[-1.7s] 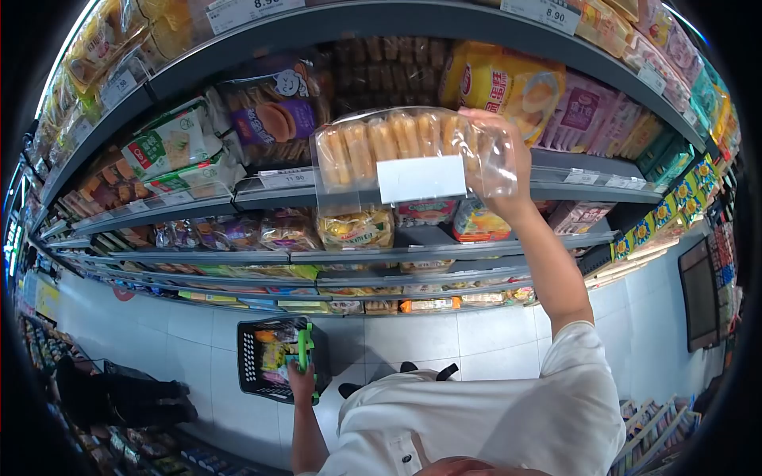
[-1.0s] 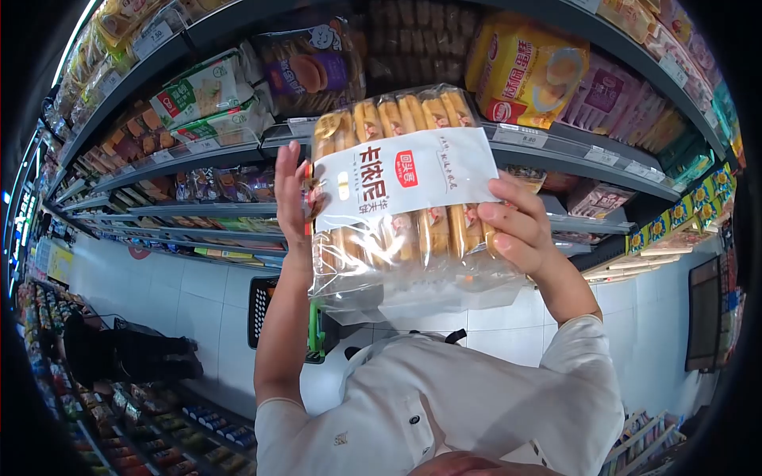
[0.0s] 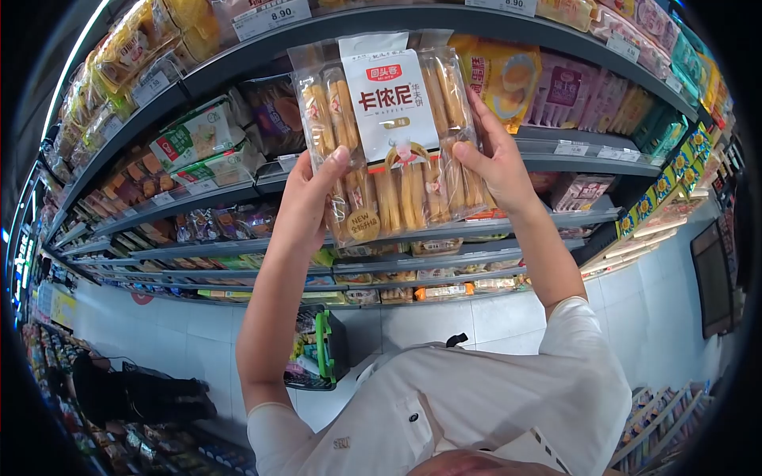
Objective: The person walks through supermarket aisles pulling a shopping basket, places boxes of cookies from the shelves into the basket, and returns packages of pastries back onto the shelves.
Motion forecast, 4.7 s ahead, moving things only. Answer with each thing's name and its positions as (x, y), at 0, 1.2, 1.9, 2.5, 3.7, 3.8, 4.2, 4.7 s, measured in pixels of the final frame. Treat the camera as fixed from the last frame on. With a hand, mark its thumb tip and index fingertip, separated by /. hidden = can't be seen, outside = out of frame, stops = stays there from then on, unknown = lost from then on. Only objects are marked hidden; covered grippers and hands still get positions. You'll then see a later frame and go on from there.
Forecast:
clear package of waffles with white label: (389, 137) (395, 122) (387, 93) (373, 93) (383, 83) (383, 84) (398, 82) (400, 86)
left hand: (343, 148)/(345, 143) (346, 119)/(353, 128) (354, 88)/(341, 87) (354, 111)/(336, 91) (378, 108)/(363, 95) (375, 108)/(360, 96) (369, 124)/(352, 101) unknown
right hand: (454, 145)/(463, 89) (442, 115)/(451, 86) (432, 82)/(433, 67) (454, 116)/(466, 87) (446, 123)/(459, 96) (447, 125)/(461, 96) (441, 126)/(453, 100) unknown

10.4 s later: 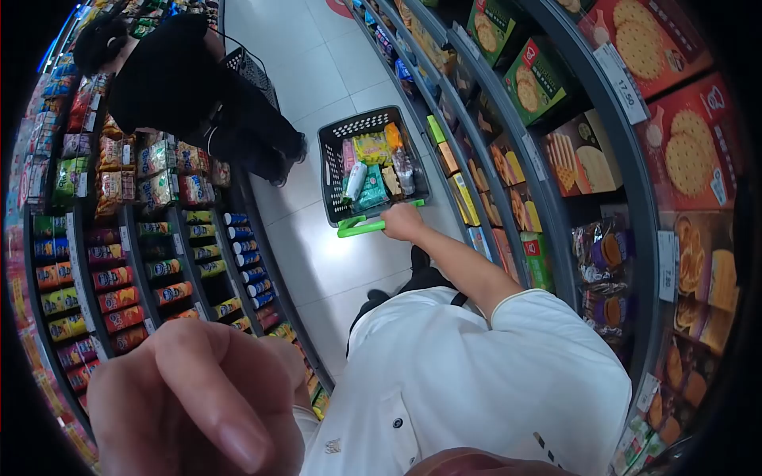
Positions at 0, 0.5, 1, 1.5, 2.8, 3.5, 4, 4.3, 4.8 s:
black shopping basket with green handle: (373, 168) (362, 137) (345, 121) (342, 111) (343, 59) (331, 55) (336, 60) (356, 69) (367, 40)
right hand: (388, 226)/(390, 224) (377, 197)/(380, 196) (372, 175)/(373, 175) (367, 163)/(369, 162) (357, 98)/(359, 98) (351, 97)/(358, 76) (383, 173)/(393, 176) (381, 125)/(396, 121) (367, 44)/(378, 36)

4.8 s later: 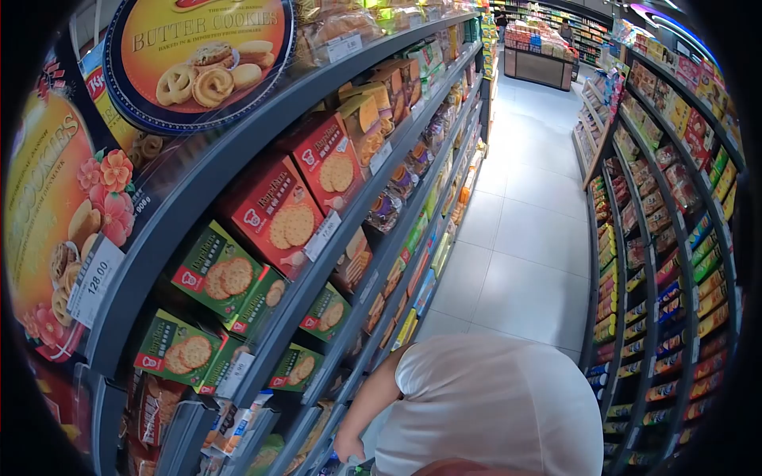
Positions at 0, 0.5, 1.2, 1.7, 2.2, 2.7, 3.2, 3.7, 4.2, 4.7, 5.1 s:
black shopping basket with green handle: (355, 470) outside outside outside outside outside outside outside hidden hidden hidden
left hand: (367, 427)/(365, 433) (358, 452)/(359, 457) outside outside outside outside outside outside unknown
right hand: (366, 460)/(348, 460) (367, 472)/(351, 474) outside outside outside outside outside outside outside unknown

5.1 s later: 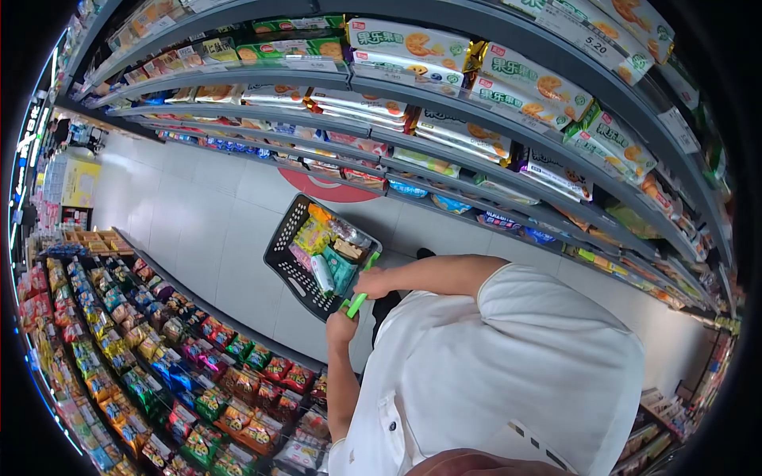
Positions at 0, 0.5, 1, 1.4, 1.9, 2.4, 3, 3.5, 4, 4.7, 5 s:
black shopping basket with green handle: (323, 255) (296, 251) (296, 242) (307, 241) (307, 241) (299, 240) stops
white and purple blueberry cookie pack: (556, 174) (556, 174) (556, 174) (556, 174) (553, 168) (553, 170) (541, 213) (474, 224) (474, 223) (471, 215) (469, 213)
left hand: (357, 311)/(349, 313) (328, 295)/(320, 296) (316, 286)/(309, 286) (319, 287)/(311, 289) (316, 283)/(306, 285) (321, 285)/(312, 286) (382, 262)/(372, 239) (441, 226)/(439, 208) (425, 196)/(438, 191) (420, 184)/(432, 188) (420, 182)/(431, 185)
right hand: (368, 299)/(365, 293) (345, 283)/(335, 269) (422, 259)/(426, 249) (573, 212)/(572, 212) (589, 192)/(585, 196) (591, 194)/(587, 191) (577, 245)/(573, 240) (545, 242)/(540, 230) (543, 234)/(536, 220) (548, 225)/(535, 216) (550, 222)/(531, 211)

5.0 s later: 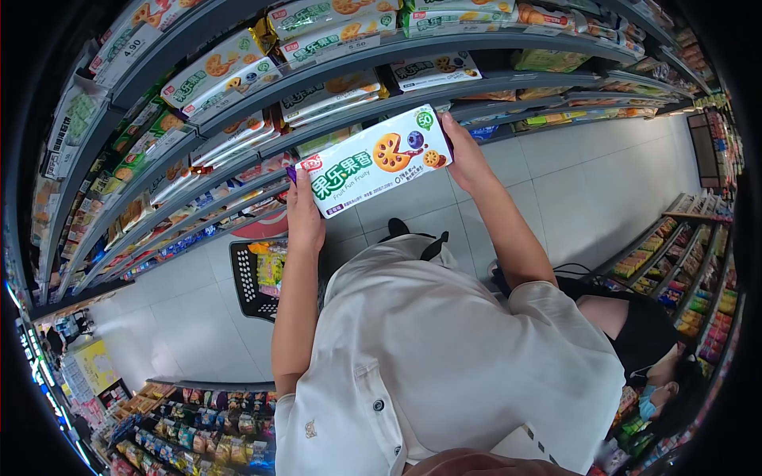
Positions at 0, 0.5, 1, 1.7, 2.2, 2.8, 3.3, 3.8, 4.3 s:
black shopping basket with green handle: (264, 277) (264, 277) (264, 277) (250, 301) (246, 299) (245, 289) (261, 280) (257, 285) (236, 304)
white and purple blueberry cookie pack: (371, 161) (370, 167) (358, 198) (271, 252) (286, 271) stops
left hand: (300, 169)/(317, 163) (298, 172)/(316, 168) (287, 213)/(301, 211) (307, 306)/(302, 307) (311, 310)/(304, 309) (307, 306)/(302, 304) (311, 303)/(305, 302) (308, 306)/(304, 307) (276, 307)/(276, 310)
right hand: (444, 114)/(423, 117) (417, 119)/(408, 120) (374, 164)/(364, 156) (259, 253)/(267, 243) (276, 280)/(282, 267) (282, 315)/(280, 301) (309, 298)/(308, 296) (304, 296)/(304, 292) (272, 294)/(272, 291)

